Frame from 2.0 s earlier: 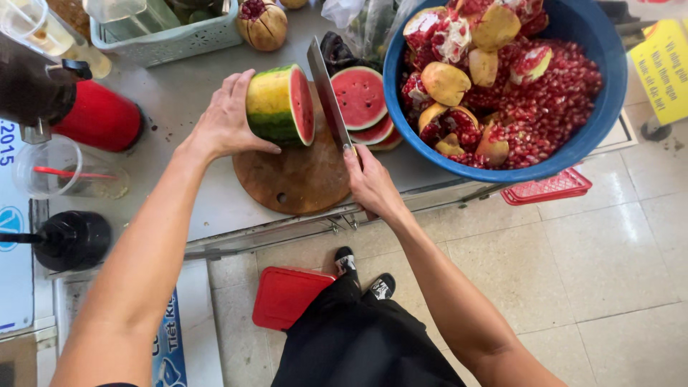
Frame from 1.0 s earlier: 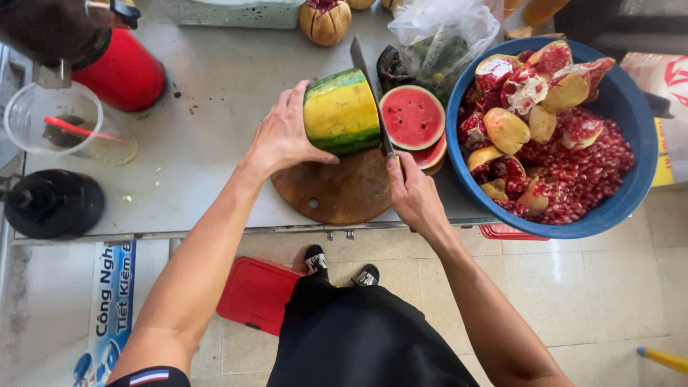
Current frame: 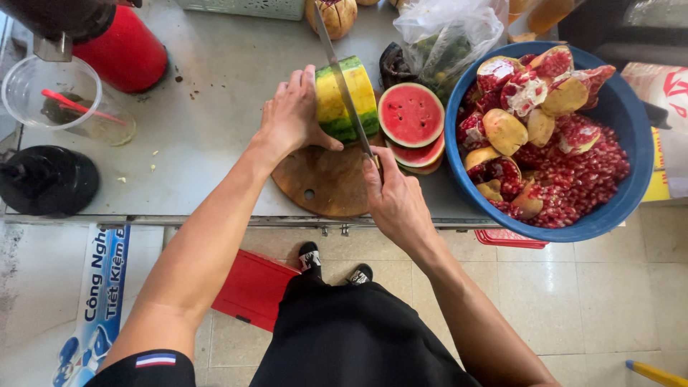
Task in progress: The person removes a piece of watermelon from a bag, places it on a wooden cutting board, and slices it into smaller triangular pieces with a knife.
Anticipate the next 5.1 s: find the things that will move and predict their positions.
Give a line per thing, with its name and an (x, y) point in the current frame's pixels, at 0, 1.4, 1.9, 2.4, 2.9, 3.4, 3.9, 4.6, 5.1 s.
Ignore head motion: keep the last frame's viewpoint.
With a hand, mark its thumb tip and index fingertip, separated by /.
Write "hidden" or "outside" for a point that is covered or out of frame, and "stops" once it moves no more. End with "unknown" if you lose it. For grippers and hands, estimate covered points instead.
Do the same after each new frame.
large kitchen knife: (347, 97) (355, 106) (346, 93) (342, 110) (356, 138) (311, 94) (397, 59) (391, 127) (374, 142)
yellow-green watermelon end: (340, 102) (342, 103) (339, 102) (328, 108) (288, 96) (265, 70) (257, 51) stops
thick round watermelon slice: hidden hidden hidden (362, 94) (362, 94) (362, 94) (362, 94) (341, 137) (342, 137)
left hand: (338, 152)/(308, 64) (336, 151)/(311, 67) (335, 151)/(311, 67) (334, 152)/(313, 67) (293, 117)/(268, 61) (279, 88)/(221, 17) (361, 153)/(336, 55) (345, 184)/(351, 96) (357, 176)/(317, 101)
right hand: (366, 163)/(369, 153) (375, 171)/(378, 161) (361, 157)/(365, 151) (354, 153)/(360, 153) (373, 179)/(371, 180) (318, 128)/(317, 140) (399, 127)/(389, 136) (406, 180)/(405, 170) (393, 194)/(393, 182)

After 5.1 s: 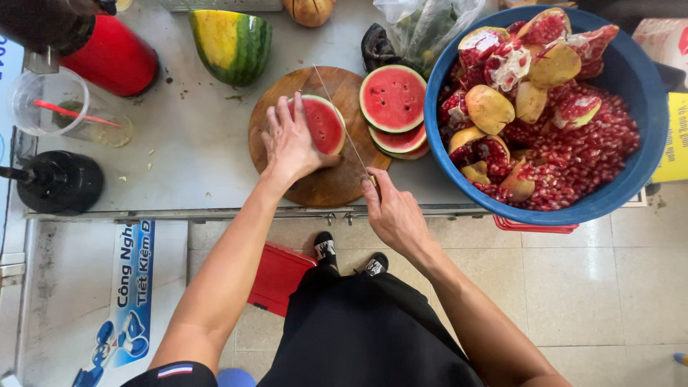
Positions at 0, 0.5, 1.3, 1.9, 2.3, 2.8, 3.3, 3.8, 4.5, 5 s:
large kitchen knife: (345, 130) (351, 137) (338, 121) (336, 109) (343, 109) (341, 123) (334, 112) (331, 116) (344, 111) (343, 127)
left hand: (339, 166)/(293, 92) (337, 167)/(295, 94) (336, 165)/(285, 89) (322, 169)/(304, 86) (332, 163)/(293, 81) (326, 164)/(293, 87) (326, 160)/(287, 83) (323, 161)/(284, 87) (320, 170)/(312, 85) (331, 164)/(292, 91)
right hand: (366, 182)/(370, 170) (375, 190)/(376, 181) (363, 174)/(366, 167) (361, 156)/(362, 163) (368, 165)/(368, 160) (360, 170)/(363, 170) (360, 167)/(360, 162) (355, 170)/(356, 164) (364, 165)/(366, 160) (363, 181)/(366, 173)

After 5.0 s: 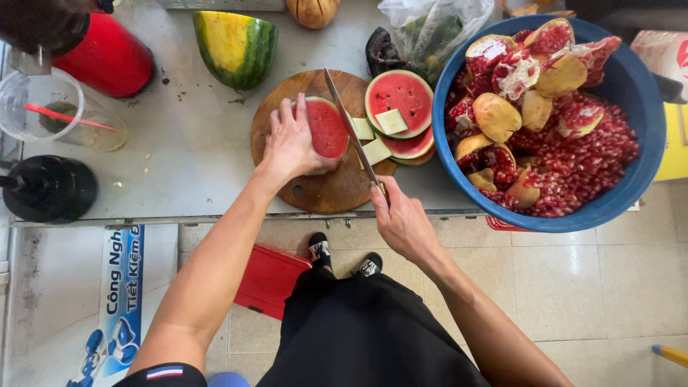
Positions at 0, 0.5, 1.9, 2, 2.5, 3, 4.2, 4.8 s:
large kitchen knife: (351, 131) (354, 133) (344, 116) (346, 115) (341, 115) (340, 113) (342, 120) (333, 120)
left hand: (336, 168)/(297, 93) (313, 174)/(311, 89) (334, 164)/(296, 90) (332, 164)/(296, 90) (326, 165)/(301, 91) (332, 158)/(289, 85) (324, 169)/(299, 94) (320, 168)/(293, 96)
right hand: (372, 186)/(374, 177) (375, 178)/(374, 183) (366, 172)/(367, 165) (368, 174)/(368, 168) (359, 165)/(362, 165) (362, 170)/(363, 164) (362, 177)/(363, 174) (355, 178)/(357, 173)

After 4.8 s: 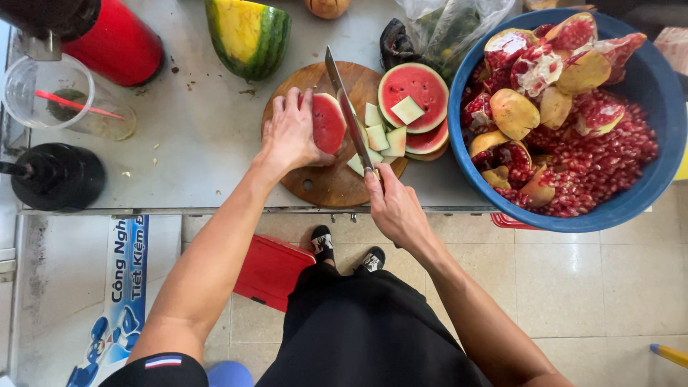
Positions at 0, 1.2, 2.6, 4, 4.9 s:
large kitchen knife: (348, 115) (352, 108) (396, 109) (336, 119) (356, 102)
thick round watermelon slice: (321, 124) (322, 126) (307, 126) (328, 121) (326, 121)
left hand: (332, 163)/(306, 89) (328, 171)/(307, 83) (378, 123)/(386, 111) (336, 159)/(292, 92) (312, 169)/(316, 86)
right hand: (369, 174)/(371, 169) (373, 168)/(374, 163) (403, 161)/(413, 132) (367, 176)/(365, 162) (384, 168)/(383, 157)

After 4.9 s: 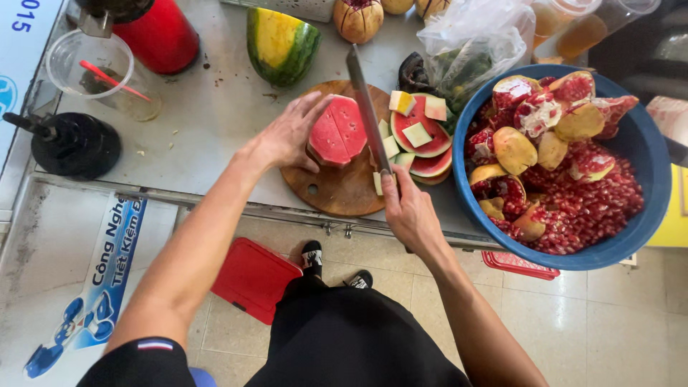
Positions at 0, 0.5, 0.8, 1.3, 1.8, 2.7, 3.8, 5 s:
large kitchen knife: (370, 116) (377, 135) (369, 127) (371, 139) (370, 117) (357, 121) (342, 134) (323, 128)
left hand: (318, 174)/(334, 98) (316, 164)/(348, 101) (332, 175)/(320, 95) (324, 170)/(353, 101) (340, 174)/(322, 95) (333, 170)/(320, 105) (331, 166)/(318, 117) (309, 161)/(304, 128)
right hand: (387, 179)/(387, 171) (389, 184)/(389, 181) (373, 177)/(380, 169) (380, 183)/(382, 177) (383, 172)/(383, 165) (377, 179)/(378, 175) (362, 187)/(365, 183) (343, 186)/(349, 183)

